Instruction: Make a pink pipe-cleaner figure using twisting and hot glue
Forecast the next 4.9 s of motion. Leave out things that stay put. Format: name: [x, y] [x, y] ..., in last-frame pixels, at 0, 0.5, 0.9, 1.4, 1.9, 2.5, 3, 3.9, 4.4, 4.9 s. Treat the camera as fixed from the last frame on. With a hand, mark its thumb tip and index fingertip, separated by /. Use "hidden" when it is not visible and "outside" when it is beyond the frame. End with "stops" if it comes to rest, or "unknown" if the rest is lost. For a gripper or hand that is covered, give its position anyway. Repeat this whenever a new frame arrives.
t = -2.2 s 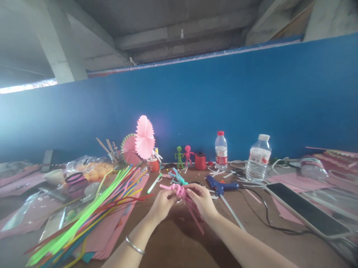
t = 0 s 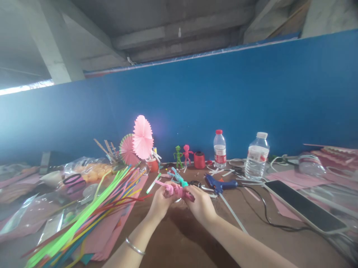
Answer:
left hand: [181, 195]/[178, 187] [182, 196]/[181, 188] [178, 192]/[177, 185] [180, 195]/[180, 190] [177, 191]/[177, 187] [173, 188]/[181, 184] [177, 190]/[181, 182] [178, 192]/[186, 191] [179, 192]/[186, 192] [175, 188]/[171, 179]
right hand: [185, 196]/[182, 195] [186, 195]/[181, 194] [184, 200]/[178, 188] [183, 194]/[180, 194] [181, 195]/[180, 192] [179, 196]/[177, 196] [179, 195]/[178, 195] [179, 200]/[179, 188] [180, 201]/[177, 188] [183, 201]/[179, 192]

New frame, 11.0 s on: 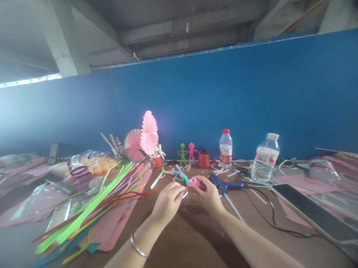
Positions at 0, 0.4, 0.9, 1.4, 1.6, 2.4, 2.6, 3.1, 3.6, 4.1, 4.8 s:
pink pipe-cleaner figure: [195, 182] [198, 183] [197, 183] [188, 192] [185, 191] [184, 193] [184, 194] [186, 191] stops
right hand: [192, 185]/[192, 181] [195, 180]/[195, 178] [196, 179]/[195, 179] [189, 187]/[187, 191] [187, 190]/[184, 194] [182, 201]/[180, 197] [184, 203]/[181, 195] [188, 198]/[187, 188] [189, 198]/[188, 192] [188, 195]/[188, 191] [188, 195]/[187, 191]

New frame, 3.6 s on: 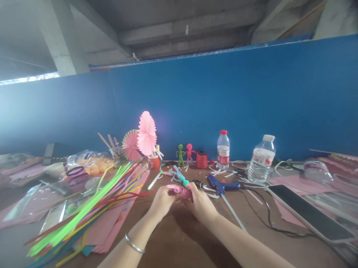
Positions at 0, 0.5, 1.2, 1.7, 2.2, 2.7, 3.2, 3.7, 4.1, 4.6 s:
left hand: [185, 194]/[187, 191] [184, 192]/[185, 189] [183, 192]/[182, 190] [183, 192]/[182, 191] [184, 193]/[183, 191] [184, 192]/[185, 191] [183, 194]/[182, 194] [181, 192]/[179, 188] stops
right hand: [186, 199]/[186, 192] [185, 196]/[185, 192] [185, 196]/[184, 192] [187, 196]/[184, 195] [188, 197]/[183, 196] [185, 198]/[182, 192] [183, 198]/[182, 196] [183, 199]/[182, 198] [183, 200]/[181, 202] [186, 193]/[183, 191]

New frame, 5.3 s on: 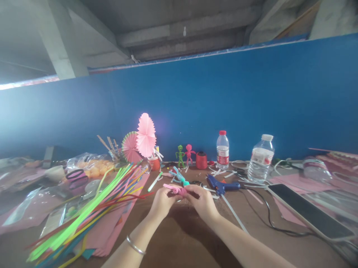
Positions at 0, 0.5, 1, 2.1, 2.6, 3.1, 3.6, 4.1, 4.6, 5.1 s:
left hand: [184, 196]/[184, 193] [185, 195]/[184, 192] [186, 195]/[184, 187] [184, 192]/[183, 187] [183, 194]/[184, 190] [181, 194]/[182, 189] [180, 196]/[183, 189] [180, 197]/[186, 187] [180, 196]/[186, 186] [179, 194]/[183, 188]
right hand: [183, 193]/[182, 191] [183, 193]/[183, 191] [186, 188]/[185, 190] [187, 188]/[187, 188] [189, 186]/[191, 182] [188, 184]/[190, 185] [185, 187]/[186, 189] [188, 187]/[185, 188] [186, 192]/[185, 194] [186, 197]/[183, 198]

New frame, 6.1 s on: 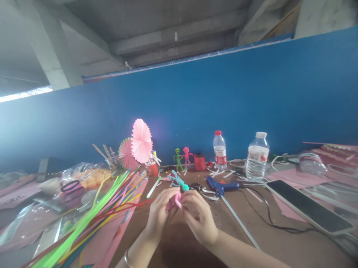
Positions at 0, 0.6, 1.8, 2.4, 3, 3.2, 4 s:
right hand: [185, 208]/[180, 205] [182, 203]/[180, 204] [183, 198]/[183, 201] [186, 197]/[186, 196] [188, 198]/[186, 195] [189, 198]/[185, 195] [182, 198]/[178, 192]

